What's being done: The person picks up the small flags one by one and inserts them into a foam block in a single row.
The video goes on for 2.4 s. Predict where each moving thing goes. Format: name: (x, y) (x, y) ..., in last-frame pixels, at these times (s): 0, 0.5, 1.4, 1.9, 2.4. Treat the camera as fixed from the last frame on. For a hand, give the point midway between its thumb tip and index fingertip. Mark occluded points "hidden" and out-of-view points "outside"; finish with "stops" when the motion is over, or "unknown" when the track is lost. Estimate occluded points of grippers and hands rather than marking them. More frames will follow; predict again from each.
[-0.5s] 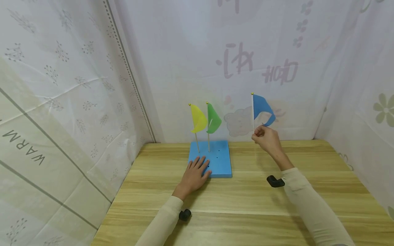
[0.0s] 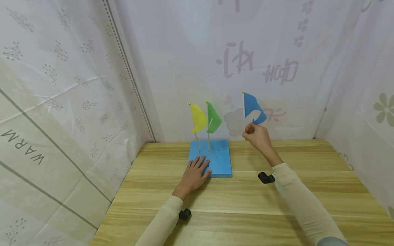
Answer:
small blue flag on white stick: (251, 109) (242, 110) (228, 113) (229, 115) hidden
right hand: (241, 133) (231, 131) (218, 132) (216, 134) unknown

